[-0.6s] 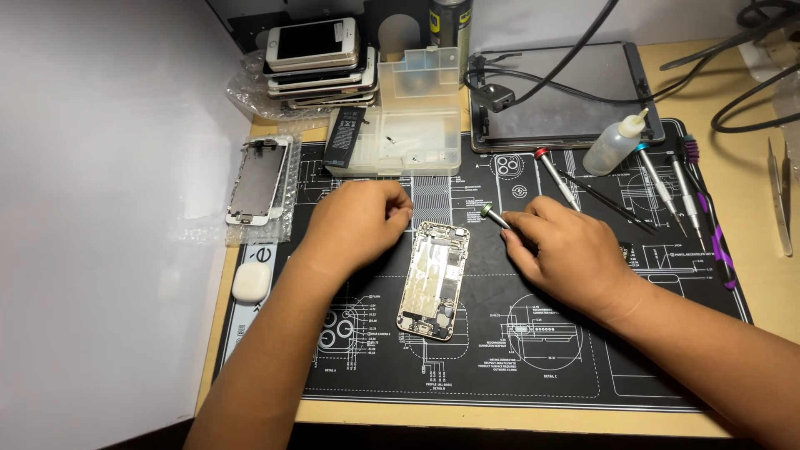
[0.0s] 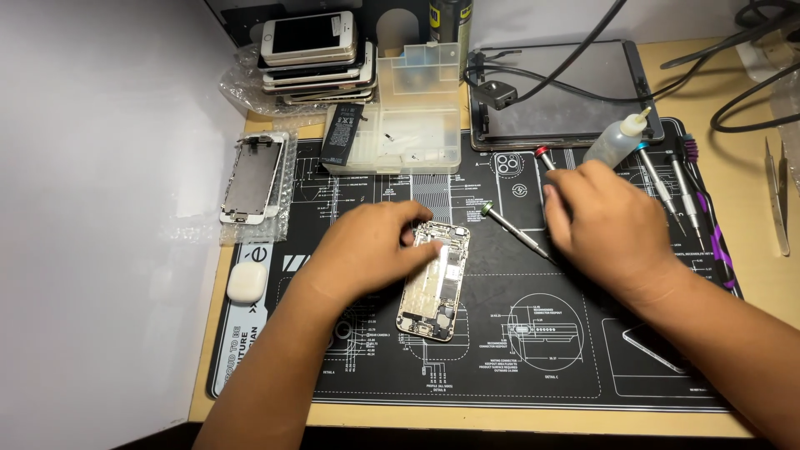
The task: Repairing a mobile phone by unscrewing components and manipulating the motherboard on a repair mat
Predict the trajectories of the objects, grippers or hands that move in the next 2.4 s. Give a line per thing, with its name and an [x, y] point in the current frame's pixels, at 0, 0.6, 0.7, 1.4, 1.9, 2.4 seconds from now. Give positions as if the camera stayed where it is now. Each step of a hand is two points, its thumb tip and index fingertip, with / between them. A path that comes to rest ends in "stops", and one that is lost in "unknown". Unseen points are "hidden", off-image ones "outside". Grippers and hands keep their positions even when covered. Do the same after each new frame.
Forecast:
red-capped precision screwdriver: [550, 167] [543, 180] [542, 178] [511, 135] [480, 135] [488, 137]
left hand: [440, 246]/[431, 218] [397, 352]/[425, 211] [401, 353]/[427, 210] [416, 353]/[415, 217] [418, 344]/[448, 213] [453, 346]/[452, 204]
right hand: [552, 190]/[551, 177] [542, 186]/[556, 184] [545, 183]/[556, 177] [509, 143]/[503, 132] [478, 141]/[473, 135] [483, 140]/[485, 134]

